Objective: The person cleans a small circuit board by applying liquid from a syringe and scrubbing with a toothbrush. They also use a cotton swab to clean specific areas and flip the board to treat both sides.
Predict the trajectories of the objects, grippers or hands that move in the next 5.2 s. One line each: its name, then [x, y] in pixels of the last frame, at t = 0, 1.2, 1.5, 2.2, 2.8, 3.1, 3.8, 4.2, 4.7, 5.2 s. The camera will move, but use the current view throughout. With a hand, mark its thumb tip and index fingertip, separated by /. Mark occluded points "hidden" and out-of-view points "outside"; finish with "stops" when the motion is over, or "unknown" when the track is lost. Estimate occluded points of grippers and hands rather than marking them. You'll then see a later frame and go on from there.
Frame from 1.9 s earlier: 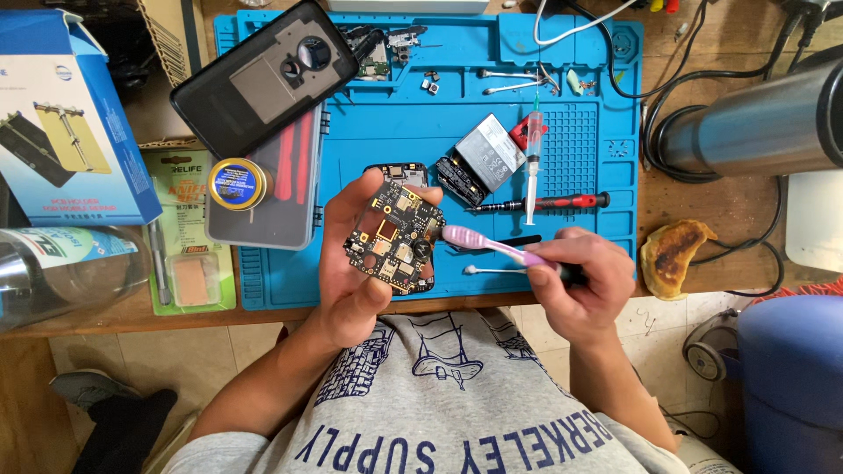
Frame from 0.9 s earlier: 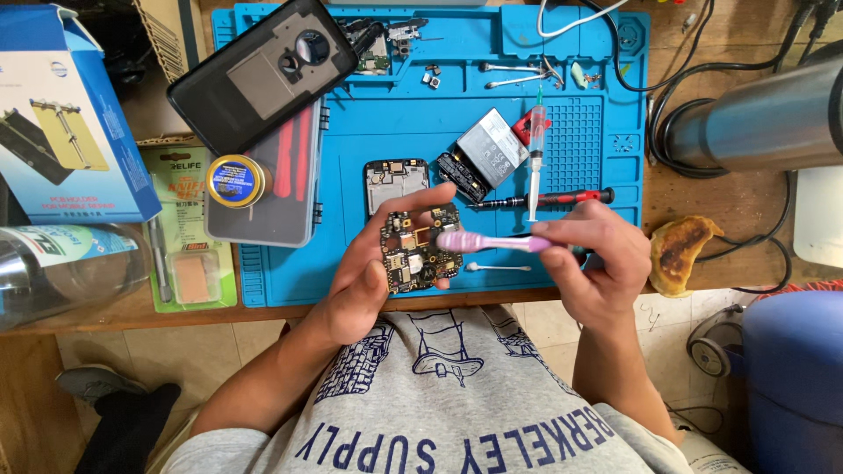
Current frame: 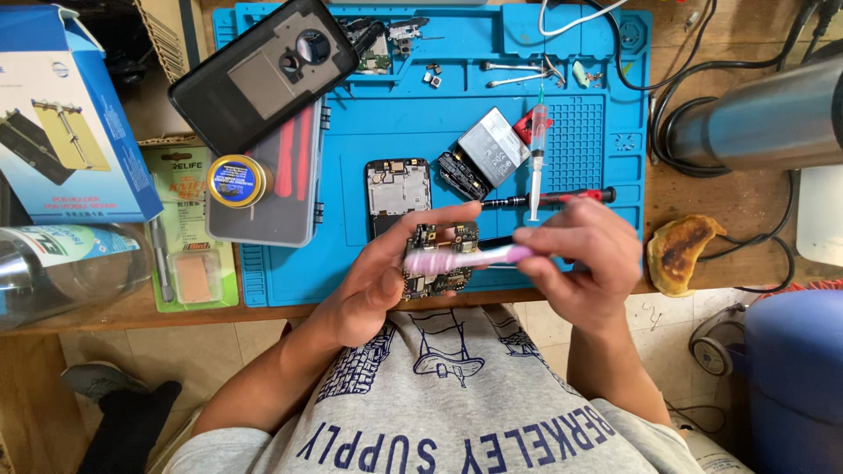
small black circuit board: [439, 259] [422, 245] [411, 234] [392, 237] [428, 254] [434, 260] [476, 260] [467, 262] [451, 256] [454, 257]
pink and white toothbrush: [514, 254] [557, 251] [578, 202] [547, 196] [555, 197] stops
left hand: [393, 278]/[466, 219] [379, 257]/[444, 192] [365, 246]/[434, 182] [349, 240]/[426, 194] [370, 269]/[455, 203] [388, 283]/[460, 190] [460, 314]/[443, 191] [468, 313]/[445, 201] [463, 301]/[438, 205] [479, 298]/[458, 212]
right hand: [518, 263]/[522, 239] [561, 253]/[557, 242] [579, 210]/[590, 205] [539, 220]/[551, 211] [411, 305]/[487, 223] [420, 298]/[474, 226] [460, 312]/[508, 229] [463, 316]/[498, 219] [461, 298]/[502, 213] [460, 306]/[478, 220]

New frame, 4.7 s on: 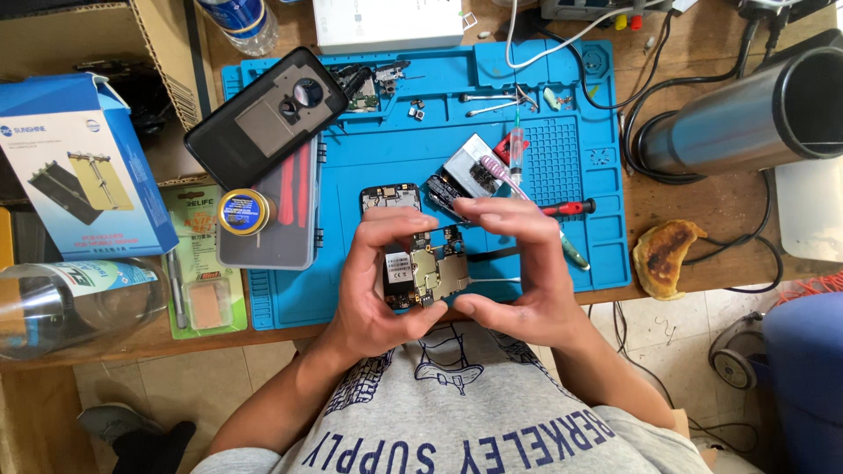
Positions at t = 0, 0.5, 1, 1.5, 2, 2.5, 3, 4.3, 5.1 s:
small black circuit board: [439, 267] [441, 269] [444, 255] [445, 267] [445, 276] [427, 237] [450, 239] [427, 241] [412, 238]
pink and white toothbrush: [532, 207] [532, 207] [532, 207] [532, 207] [532, 207] [532, 207] [532, 207] [581, 206] [563, 202]
clear syringe with green needle hub: [516, 169] [516, 169] [516, 169] [516, 169] [516, 169] [516, 169] [516, 169] [516, 169] [498, 178]
left hand: [452, 308]/[424, 223] [467, 305]/[442, 227] [465, 289]/[420, 205] [465, 298]/[438, 228] [466, 313]/[444, 240] [453, 263]/[394, 192] [463, 268]/[406, 190] [447, 283]/[384, 189] [437, 280]/[359, 202]
right hand: [451, 306]/[481, 226] [450, 314]/[459, 233] [505, 296]/[463, 188] [330, 37]/outside [326, 19]/outside [465, 231]/[481, 240] [484, 249]/[482, 259] [535, 177]/[544, 149] [496, 189]/[520, 198]

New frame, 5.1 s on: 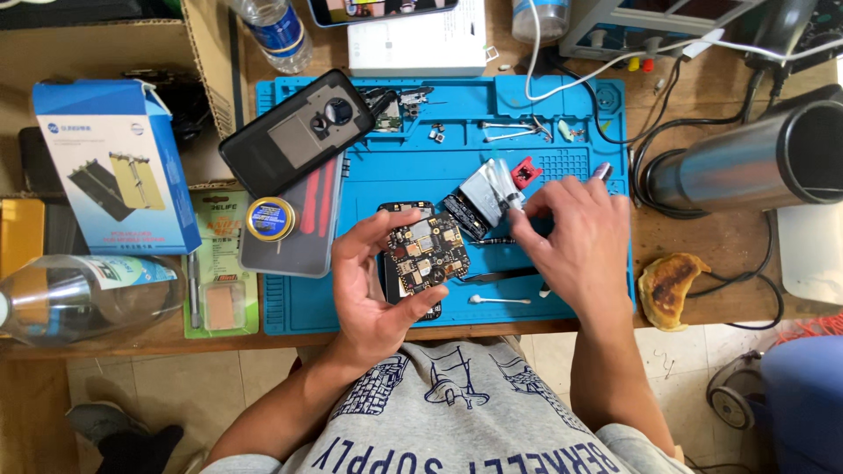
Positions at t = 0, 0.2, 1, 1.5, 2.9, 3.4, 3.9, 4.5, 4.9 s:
small black circuit board: [428, 252] [428, 257] [440, 260] [446, 259] [444, 256] [445, 257] [448, 259] [456, 274] [457, 275]
clear syringe with green needle hub: [511, 200] [532, 208] [608, 238] [627, 216] [514, 311] [512, 308] [518, 300] [524, 292] [537, 289]
left hand: [450, 293]/[382, 213] [448, 300]/[389, 209] [442, 301]/[400, 213] [451, 295]/[414, 218] [450, 291]/[412, 211] [452, 294]/[411, 211] [455, 295]/[415, 213] [464, 316]/[421, 223] [463, 315]/[423, 226]
right hand: [507, 210]/[530, 220] [530, 212]/[542, 211] [628, 243]/[633, 216] [683, 213]/[669, 195] [620, 336]/[558, 310] [623, 326]/[558, 306] [640, 320]/[562, 302] [677, 301]/[573, 291] [689, 296]/[580, 284]

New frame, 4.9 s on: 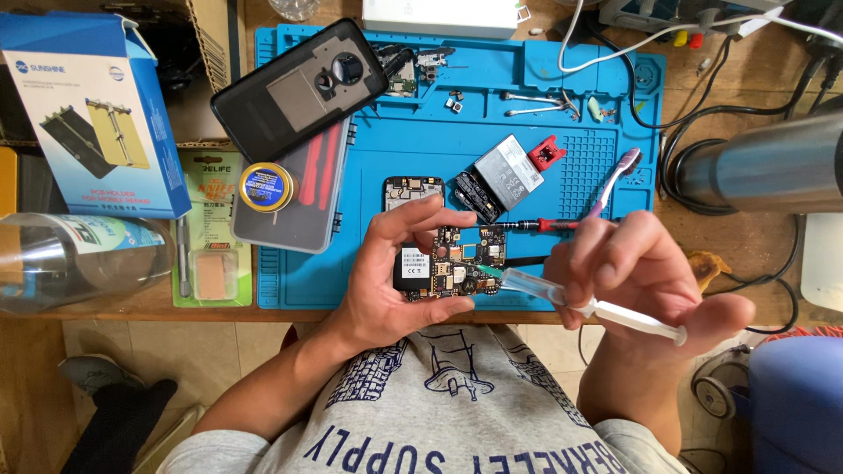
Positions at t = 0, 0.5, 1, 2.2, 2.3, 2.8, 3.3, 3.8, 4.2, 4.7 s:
clear syringe with green needle hub: [580, 302] [577, 301] [593, 306] [578, 298] [573, 292] [586, 281] [603, 296] [596, 295] [606, 297] [628, 290]
right hand: [744, 311]/[607, 284] [743, 300]/[603, 283] [773, 308]/[626, 287] [740, 282]/[612, 274] [732, 275]/[609, 272] [752, 267]/[621, 260] [788, 288]/[642, 276] [763, 276]/[630, 273] [780, 281]/[640, 274] [811, 281]/[666, 271]

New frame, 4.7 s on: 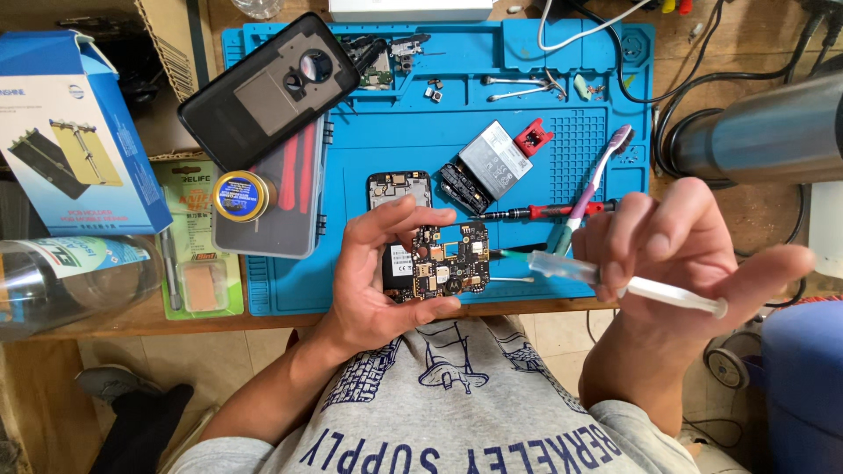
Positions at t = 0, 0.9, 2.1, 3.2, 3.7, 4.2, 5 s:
small black circuit board: [450, 261] [446, 260] [442, 257] [447, 266] [447, 265] [444, 264] [431, 251]
clear syringe with green needle hub: [614, 280] [622, 279] [627, 289] [627, 262] [654, 263] [655, 254] [533, 196]
left hand: [453, 307]/[408, 205] [449, 306]/[402, 205] [445, 304]/[397, 200] [444, 316]/[400, 208] [443, 316]/[398, 207] [444, 314]/[397, 205] [436, 300]/[375, 201]
right hand: [803, 264]/[653, 258] [799, 268]/[660, 257] [822, 297]/[666, 279] [810, 262]/[659, 255] [841, 266]/[701, 256] outside/[698, 249] [538, 238]/[564, 216]

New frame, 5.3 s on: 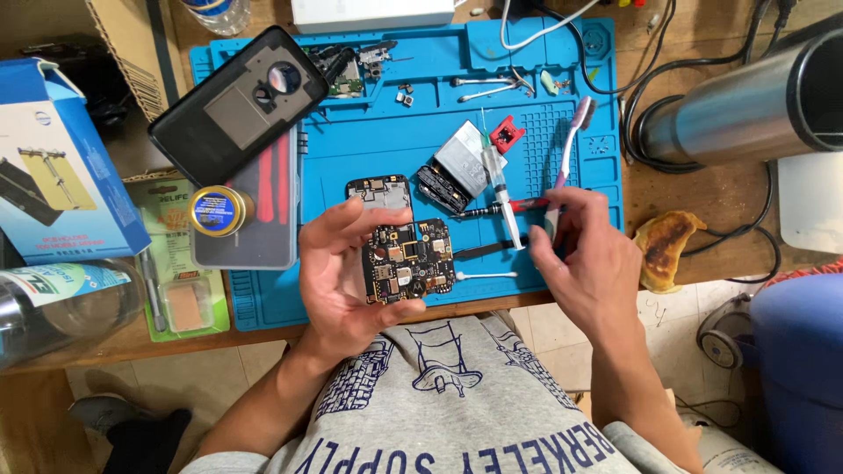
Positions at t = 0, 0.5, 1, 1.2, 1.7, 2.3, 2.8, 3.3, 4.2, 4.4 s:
small black circuit board: [411, 261] [423, 269] [428, 277] [426, 278] [423, 279] [423, 280] [436, 282] [437, 278] [430, 285] [432, 283]
pink and white toothbrush: [561, 176] [541, 273] [544, 259] [538, 279] [535, 292] [529, 265] [515, 256] [509, 257] [526, 285] [510, 273]
left hand: [418, 311]/[354, 207] [417, 317]/[366, 212] [429, 324]/[372, 220] [424, 328]/[371, 221] [419, 330]/[368, 218] [422, 330]/[371, 219] [436, 329]/[382, 213] [437, 323]/[372, 195] [425, 334]/[360, 203] [431, 329]/[363, 209]
right hand: [538, 233]/[556, 199] [558, 287]/[525, 257] [549, 267]/[529, 243] [538, 283]/[519, 274] [534, 297]/[513, 284] [530, 277]/[508, 262] [519, 265]/[507, 240] [515, 268]/[503, 241] [536, 283]/[522, 277] [519, 282]/[505, 257]

